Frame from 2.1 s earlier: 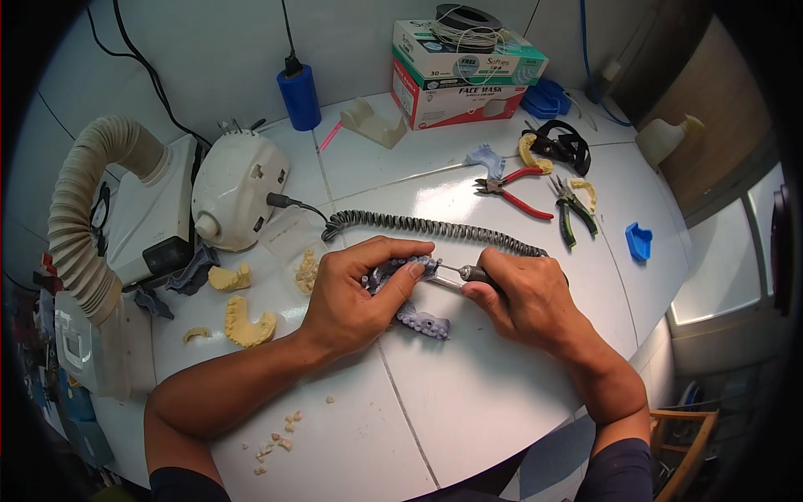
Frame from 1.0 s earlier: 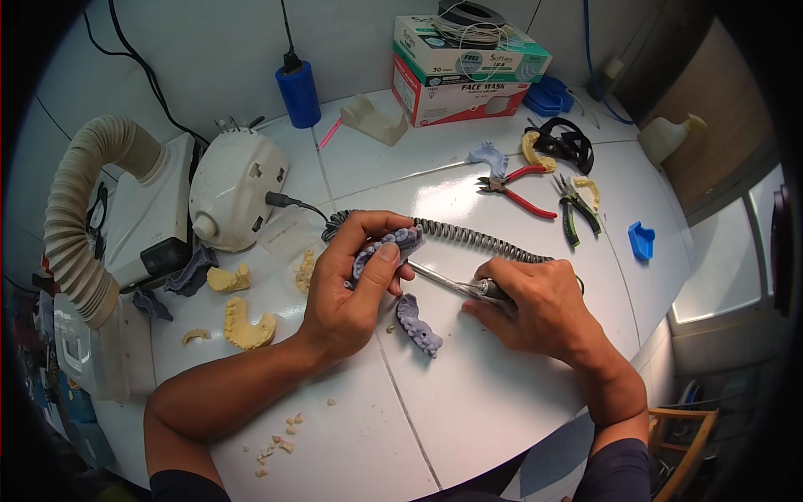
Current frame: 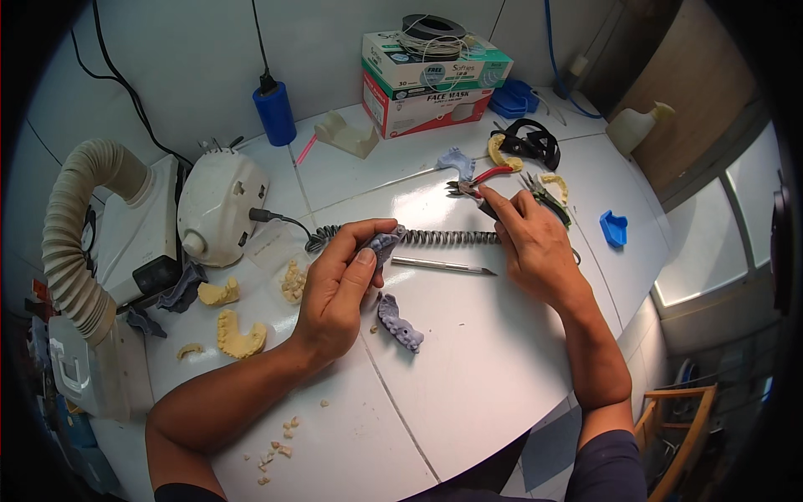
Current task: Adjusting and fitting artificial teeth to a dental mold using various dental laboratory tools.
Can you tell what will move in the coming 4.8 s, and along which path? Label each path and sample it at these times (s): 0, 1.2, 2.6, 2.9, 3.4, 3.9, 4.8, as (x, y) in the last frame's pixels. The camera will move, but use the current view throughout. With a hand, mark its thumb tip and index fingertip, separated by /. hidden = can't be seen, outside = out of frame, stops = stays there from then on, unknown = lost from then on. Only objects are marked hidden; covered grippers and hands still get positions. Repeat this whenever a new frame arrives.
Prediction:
black rotary handpiece with coiled cord: (489, 207) (367, 119) (357, 130) stops
purple dental model with tall base: (383, 243) (398, 248) (376, 264) (379, 271) (381, 278) (384, 277) (389, 283)
silver craft scalpel: (443, 266) (443, 266) (513, 180) (478, 218) (444, 261) (421, 268) (415, 272)
left hand: (368, 255)/(389, 228) (405, 258)/(407, 231) (392, 261)/(399, 245) (390, 270)/(399, 249) (392, 280)/(401, 258) (392, 279)/(400, 266) (407, 284)/(403, 268)
right hand: (503, 225)/(488, 190) (380, 131)/(362, 105) (534, 198)/(533, 194) (497, 231)/(489, 218) (456, 274)/(450, 253) (443, 293)/(414, 253) (449, 296)/(414, 254)

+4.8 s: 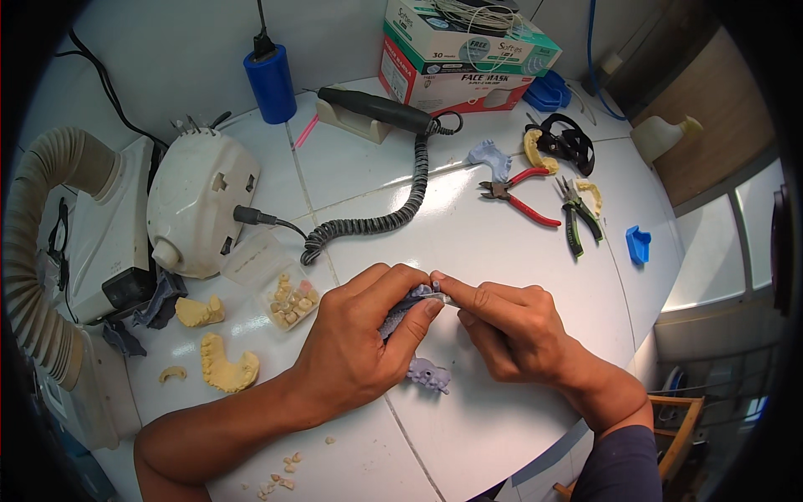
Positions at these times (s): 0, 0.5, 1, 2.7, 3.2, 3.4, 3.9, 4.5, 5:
right hand: (473, 317)/(440, 270) (470, 319)/(439, 269) (468, 322)/(439, 268) (469, 328)/(440, 269) (466, 327)/(440, 267) (468, 329)/(439, 269) stops

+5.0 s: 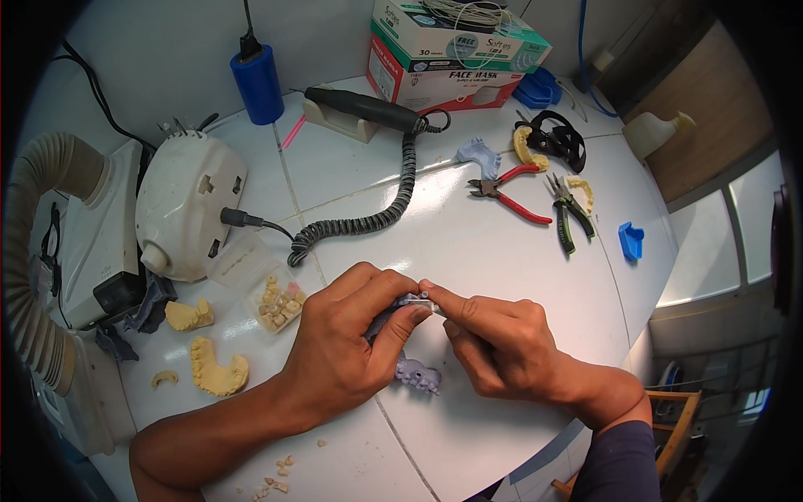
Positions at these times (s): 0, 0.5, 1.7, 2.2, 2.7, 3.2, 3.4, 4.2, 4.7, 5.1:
purple dental model with tall base: (394, 307) (403, 276) (386, 290) (397, 308) (396, 303) (398, 314) (398, 319) stops
purple curved dental model with holes: (418, 374) (418, 374) (473, 292) stops
silver craft scalpel: (435, 307) (473, 291) (519, 275) (447, 340) (451, 322) (440, 337) (437, 338) (436, 333) (434, 335) (432, 329)
left hand: (416, 311)/(416, 291) (396, 290)/(409, 246) (409, 312)/(402, 247) (423, 347)/(410, 268) (423, 342)/(411, 261) (430, 346)/(414, 285) (430, 349)/(419, 289) (426, 347)/(419, 306) (426, 345)/(412, 311) (431, 339)/(409, 306)
right hand: (463, 333)/(430, 275) (471, 304)/(450, 259) (493, 293)/(489, 267) (454, 344)/(436, 347) (455, 333)/(445, 329) (441, 350)/(426, 334) (440, 351)/(425, 332) (441, 348)/(438, 333) (433, 350)/(435, 340) (435, 344)/(423, 327)

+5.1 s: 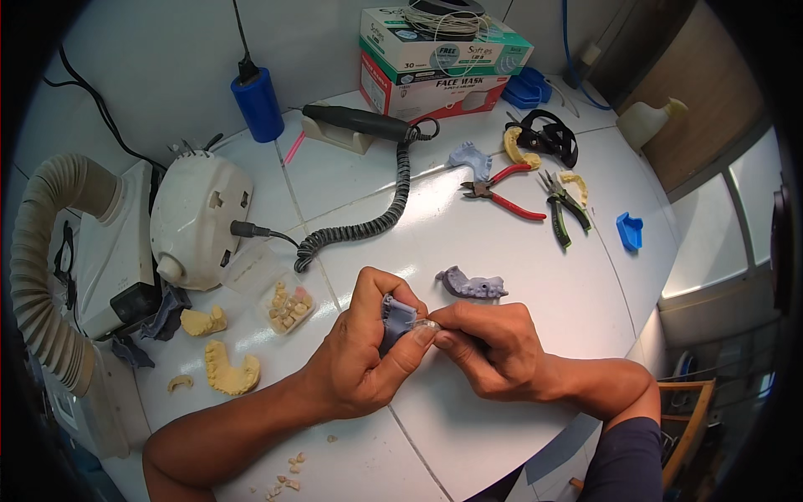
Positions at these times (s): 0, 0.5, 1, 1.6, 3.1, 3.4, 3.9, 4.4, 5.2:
purple dental model with tall base: (397, 320) (398, 321) (398, 323) (399, 325) (404, 335) stops
silver craft scalpel: (432, 325) (434, 330) (436, 328) (437, 334) hidden (431, 341) hidden hidden hidden
left hand: (430, 334)/(408, 304) (431, 337)/(411, 304) (432, 338)/(412, 306) (440, 336)/(412, 309) (440, 347)/(417, 318) (437, 347)/(413, 321) (444, 345)/(414, 314) (434, 345)/(415, 324) (445, 354)/(419, 319)
right hand: (435, 339)/(423, 323) (438, 341)/(422, 326) (441, 339)/(435, 335) (442, 338)/(439, 338) (448, 351)/(439, 349) (447, 350)/(437, 347) (445, 344)/(440, 344) (451, 351)/(441, 347) (450, 351)/(435, 347)

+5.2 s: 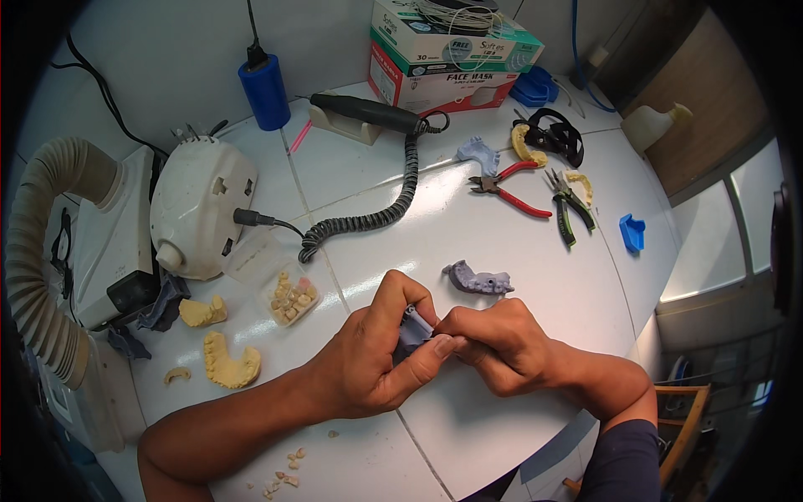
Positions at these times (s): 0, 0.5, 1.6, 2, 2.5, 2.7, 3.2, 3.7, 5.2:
left hand: (451, 348)/(425, 312) (440, 345)/(420, 311) (449, 343)/(422, 305) (447, 344)/(421, 303) (446, 340)/(419, 304) (446, 339)/(423, 305) (443, 335)/(420, 306) (440, 333)/(418, 308) (447, 335)/(417, 305)

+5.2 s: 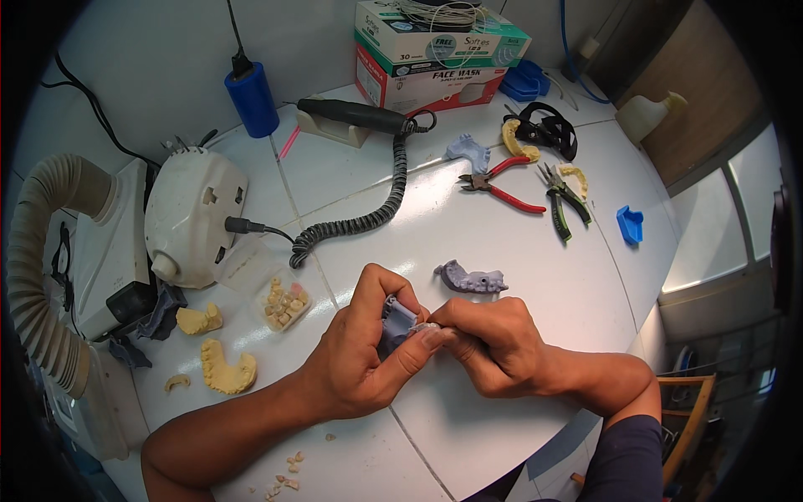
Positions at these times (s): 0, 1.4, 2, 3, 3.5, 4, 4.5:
purple dental model with tall base: (398, 321) (399, 322) (401, 325) (396, 321) (415, 313) (457, 373) (460, 386)
silver craft scalpel: (428, 326) (429, 329) (431, 331) (573, 326) (586, 361) (580, 365) (567, 433)
left hand: (440, 337)/(409, 308) (439, 336)/(411, 309) (441, 339)/(413, 312) (421, 281)/(425, 267) (423, 304)/(439, 260) (446, 382)/(451, 341) (442, 387)/(464, 362)
right hand: (439, 334)/(436, 333) (440, 336)/(437, 335) (445, 339)/(443, 338) (565, 325)/(568, 314) (589, 368)/(584, 334) (575, 382)/(578, 362) (583, 448)/(558, 414)

